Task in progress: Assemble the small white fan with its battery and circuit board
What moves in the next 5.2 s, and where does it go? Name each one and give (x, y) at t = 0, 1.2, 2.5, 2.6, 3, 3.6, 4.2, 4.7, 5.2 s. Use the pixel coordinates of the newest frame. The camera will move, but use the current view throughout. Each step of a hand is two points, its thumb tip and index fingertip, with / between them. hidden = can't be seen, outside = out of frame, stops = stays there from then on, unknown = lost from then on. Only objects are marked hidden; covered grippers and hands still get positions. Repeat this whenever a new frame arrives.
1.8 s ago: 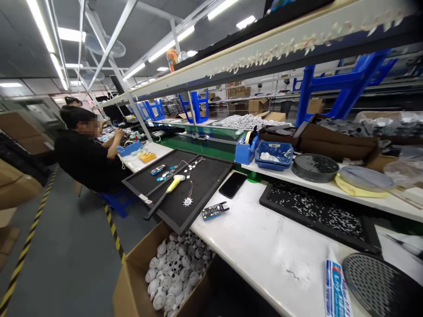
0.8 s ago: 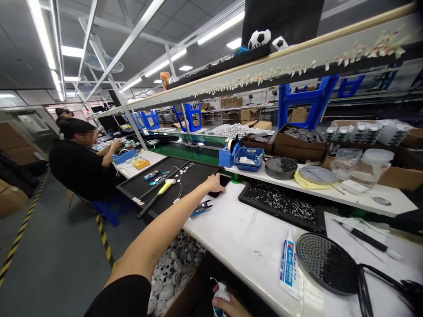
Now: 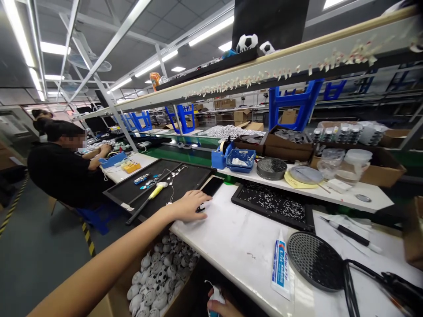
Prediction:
small white fan head with blue center: hidden (245, 242) (231, 238) (231, 236) (234, 242) (223, 236) (230, 311) outside outside
left hand: (207, 213)/(213, 198) (247, 260)/(232, 224) (216, 227)/(238, 234) (216, 227)/(234, 231) (231, 241)/(239, 238) (213, 229)/(229, 237) (224, 300)/(243, 297) (201, 292)/(218, 313) (214, 293)/outside

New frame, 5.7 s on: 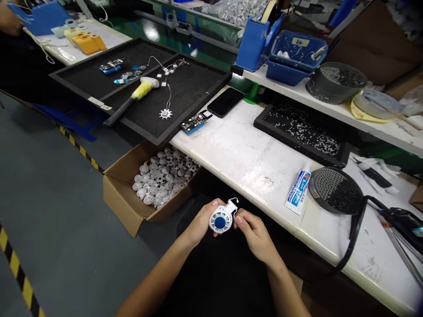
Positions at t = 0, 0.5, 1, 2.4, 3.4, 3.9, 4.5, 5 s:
small white fan head with blue center: (221, 219) (224, 242) (232, 231) (273, 160) (273, 167) (276, 171) (279, 177) (274, 178)
black circuit board with blue battery: (196, 122) (196, 122) (196, 122) (208, 128) (247, 155) (237, 158) (245, 154) (235, 153)
left hand: (218, 198)/(227, 214) (229, 219)/(232, 233) (231, 224)/(234, 221) (209, 136)/(217, 128) (247, 156)/(260, 139) (256, 163)/(251, 147) (262, 165)/(258, 143) (250, 160)/(250, 140)
right hand: (238, 216)/(236, 225) (241, 219)/(234, 216) (238, 220)/(227, 221) (286, 156)/(268, 168) (279, 162)/(265, 176) (269, 164)/(259, 175) (261, 166)/(261, 166) (255, 165)/(256, 166)

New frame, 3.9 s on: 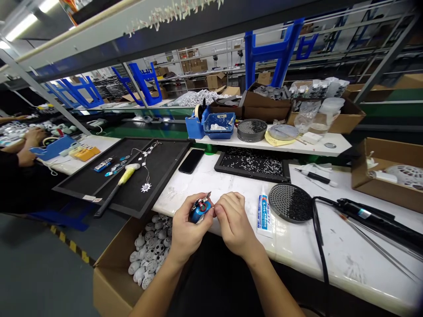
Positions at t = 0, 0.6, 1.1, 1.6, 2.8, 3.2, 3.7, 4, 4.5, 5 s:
small white fan head with blue center: (224, 211) (228, 215) (227, 216) (230, 216) (233, 216) (224, 206) (225, 211) (226, 209) (234, 205) (237, 204)
black circuit board with blue battery: (200, 209) (200, 206) (195, 207) (207, 213) (209, 211) (200, 212) (189, 225) (192, 228) (199, 223) (203, 222)
left hand: (212, 209)/(206, 197) (213, 210)/(208, 194) (205, 209)/(203, 192) (206, 217)/(214, 197) (211, 216)/(217, 196) (201, 217)/(205, 197) (185, 222)/(186, 205) (183, 225)/(192, 207) (208, 228)/(193, 206) (207, 233)/(196, 225)
right hand: (218, 207)/(215, 219) (214, 210)/(215, 211) (211, 211)/(213, 211) (215, 210)/(215, 212) (217, 206)/(217, 209) (222, 216)/(222, 192) (225, 218)/(226, 199) (233, 205)/(223, 194) (229, 211)/(231, 192) (228, 212)/(232, 189)

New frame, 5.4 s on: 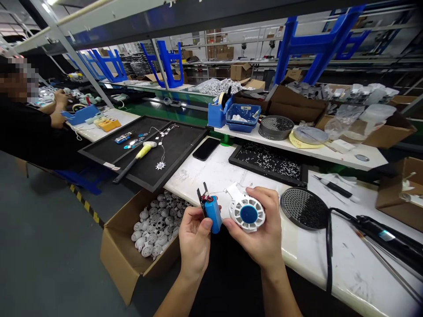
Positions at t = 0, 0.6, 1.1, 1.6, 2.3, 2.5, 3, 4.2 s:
small white fan head with blue center: (247, 211) (246, 214) (245, 213) (244, 212) (244, 209) (243, 209) (243, 208) (236, 208)
right hand: (228, 216)/(247, 191) (227, 220)/(246, 192) (226, 219)/(245, 192) (225, 218)/(248, 188) (226, 216)/(248, 190) (226, 216)/(247, 190) (227, 215)/(245, 189) (222, 216)/(237, 188)

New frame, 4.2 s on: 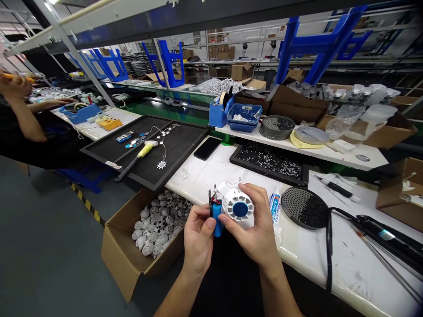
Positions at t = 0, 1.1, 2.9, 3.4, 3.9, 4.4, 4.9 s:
small white fan head with blue center: (237, 206) (370, 240) hidden hidden hidden (260, 198) (249, 201)
black circuit board with blue battery: (215, 216) (302, 247) hidden hidden hidden (241, 216) (221, 195)
left hand: (213, 217)/(208, 217) (326, 280)/(312, 230) (257, 204)/(258, 194) (257, 204)/(258, 194) (260, 221)/(264, 199) (245, 232)/(233, 203) (221, 200)/(219, 185)
right hand: (223, 214)/(239, 187) (325, 226)/(383, 215) unknown

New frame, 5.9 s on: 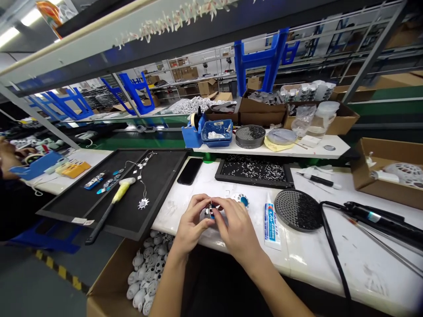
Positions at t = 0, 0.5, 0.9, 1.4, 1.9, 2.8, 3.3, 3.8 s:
small white fan head with blue center: (241, 202) (241, 202) (241, 202) (241, 202) (241, 202) (222, 222) (217, 222) (214, 225)
black circuit board with blue battery: (208, 212) (209, 210) (211, 212) (200, 219) (192, 209) (176, 197) stops
left hand: (213, 220)/(213, 201) (215, 222)/(214, 202) (218, 223)/(216, 204) (222, 226)/(217, 203) (205, 206)/(201, 192) (234, 232)/(223, 208) (222, 219)/(220, 211) (217, 220)/(219, 213)
right hand: (217, 211)/(211, 202) (218, 211)/(213, 211) (219, 212)/(214, 213) (218, 215)/(216, 213) (217, 215)/(213, 216) (233, 211)/(228, 208) (233, 212)/(229, 209) (229, 219)/(235, 238)

